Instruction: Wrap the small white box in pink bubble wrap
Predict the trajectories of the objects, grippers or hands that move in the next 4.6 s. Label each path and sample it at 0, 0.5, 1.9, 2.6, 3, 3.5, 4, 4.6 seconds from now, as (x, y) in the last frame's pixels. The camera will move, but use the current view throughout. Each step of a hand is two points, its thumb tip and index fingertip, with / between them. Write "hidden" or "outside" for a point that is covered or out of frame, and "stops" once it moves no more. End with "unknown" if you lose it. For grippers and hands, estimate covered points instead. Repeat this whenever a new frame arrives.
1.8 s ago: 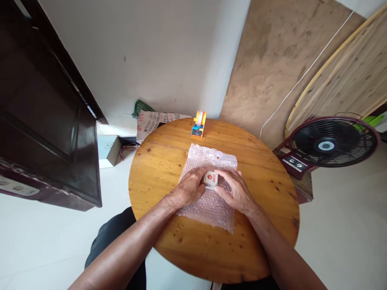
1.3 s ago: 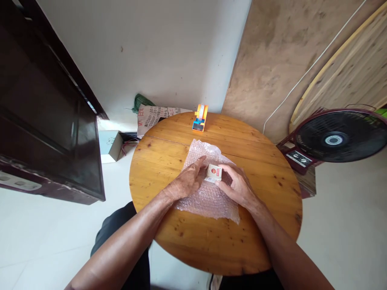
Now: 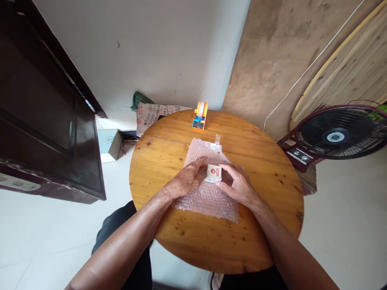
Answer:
pink bubble wrap sheet: (207, 183) (208, 183) (208, 182) (207, 178) (204, 177) (210, 172) (210, 169) (213, 173)
left hand: (199, 179)/(207, 158) (201, 179)/(207, 157) (206, 180)/(216, 168) (204, 179)/(214, 170) (203, 186)/(213, 180) (210, 187)/(214, 167) (208, 174)/(204, 176) (208, 175)/(202, 179)
right hand: (219, 180)/(217, 167) (219, 180)/(217, 163) (226, 180)/(221, 166) (226, 210)/(215, 206) (227, 197)/(217, 194) (230, 176)/(230, 185) (221, 173)/(223, 180) (222, 176)/(226, 182)

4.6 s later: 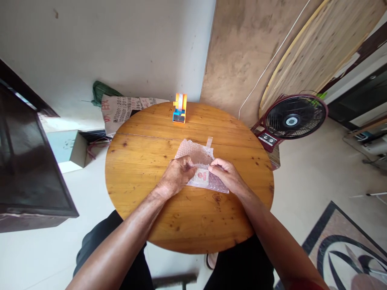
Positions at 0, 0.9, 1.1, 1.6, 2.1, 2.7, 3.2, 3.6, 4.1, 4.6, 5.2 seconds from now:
pink bubble wrap sheet: (200, 166) (198, 166) (197, 163) (193, 165) (194, 167) (200, 164) (212, 170) (213, 173) (212, 171) (208, 168) (203, 167)
left hand: (195, 169)/(190, 173) (198, 169)/(202, 171) (199, 169)/(203, 172) (187, 161)/(177, 153) (190, 176)/(178, 175) (198, 168)/(195, 170) (205, 179)/(205, 178) (205, 178)/(206, 177) (203, 181)/(207, 177) stops
right hand: (209, 167)/(213, 172) (213, 169)/(208, 168) (198, 186)/(199, 177) (197, 184)/(198, 179) (199, 185)/(196, 175) (199, 182)/(195, 179) (215, 170)/(212, 166) (229, 178)/(230, 168) unknown

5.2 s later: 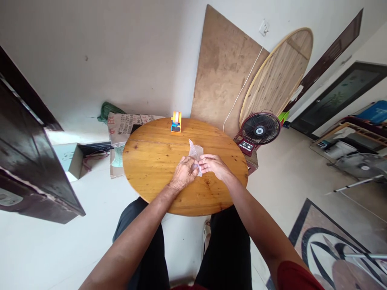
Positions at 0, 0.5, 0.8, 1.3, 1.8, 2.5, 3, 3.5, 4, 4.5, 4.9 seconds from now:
left hand: (196, 168)/(198, 165) (200, 168)/(195, 170) (199, 169)/(196, 171) (200, 168)/(198, 172) (199, 170)/(201, 170) (201, 171)/(203, 169) (201, 171)/(203, 169) (201, 171)/(205, 156) (201, 170)/(203, 162) stops
right hand: (200, 159)/(200, 159) (201, 162)/(198, 156) (201, 164)/(196, 155) (203, 167)/(203, 165) (207, 163)/(205, 162) (208, 155)/(207, 156) (203, 154)/(202, 152) (200, 155)/(199, 153) (200, 151)/(201, 151) (198, 153)/(199, 153) (207, 146)/(207, 142)

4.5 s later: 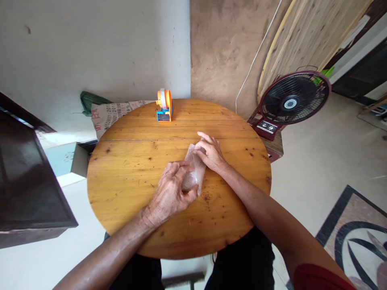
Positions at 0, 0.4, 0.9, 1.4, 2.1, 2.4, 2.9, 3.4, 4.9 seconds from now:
pink bubble wrap sheet: (195, 168) (195, 167) (193, 167) (191, 166) (193, 165) (193, 165) (193, 164) (191, 163) (192, 186)
left hand: (193, 184)/(195, 170) (194, 186)/(198, 172) (194, 185)/(196, 178) (196, 185)/(196, 167) (196, 185)/(198, 178) (196, 185)/(198, 176) (196, 186)/(197, 178) (196, 186)/(199, 177) (190, 183)/(189, 181)
right hand: (194, 151)/(195, 150) (203, 143)/(203, 137) (206, 177)/(198, 176) (199, 177)/(192, 176) (201, 156)/(202, 152) (193, 156)/(195, 154) (194, 154)/(194, 153) (193, 154)/(194, 156) (200, 188)/(191, 186)

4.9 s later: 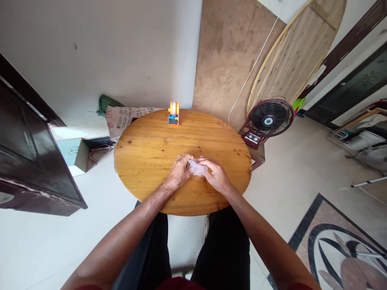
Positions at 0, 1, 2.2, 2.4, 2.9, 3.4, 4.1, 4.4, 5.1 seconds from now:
pink bubble wrap sheet: (197, 168) (194, 171) (193, 155) (192, 157) (192, 157) (192, 158) (193, 160) (193, 161) (192, 157)
left hand: (194, 167)/(194, 165) (190, 174)/(193, 166) (198, 156)/(200, 150) (197, 155)/(199, 150) (197, 154)/(199, 150) (197, 156)/(199, 150) (199, 158)/(198, 153) (197, 153)/(197, 153) (193, 148)/(195, 151)
right hand: (202, 168)/(196, 166) (202, 176)/(194, 167) (196, 159)/(192, 151) (195, 158)/(193, 155) (195, 158)/(193, 153) (199, 154)/(199, 147) (200, 154)/(196, 156) (200, 155)/(195, 155) (200, 162)/(198, 160)

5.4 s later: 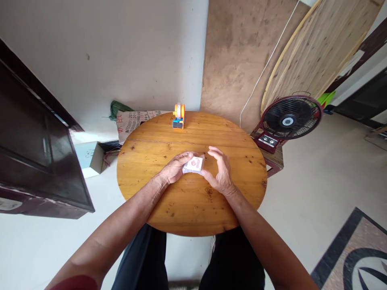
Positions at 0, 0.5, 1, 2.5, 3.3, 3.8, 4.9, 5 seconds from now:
left hand: (195, 155)/(198, 155) (195, 154)/(200, 157) (199, 163)/(201, 158) (197, 164)/(200, 165) (191, 158)/(191, 155) (198, 163)/(196, 157) (199, 163)/(199, 160) (199, 163)/(199, 161)
right hand: (202, 171)/(209, 153) (198, 172)/(200, 155) (201, 173)/(200, 154) (195, 173)/(196, 156) (196, 176)/(199, 153) (201, 173)/(200, 155) (203, 160)/(198, 160) (204, 159)/(198, 161)

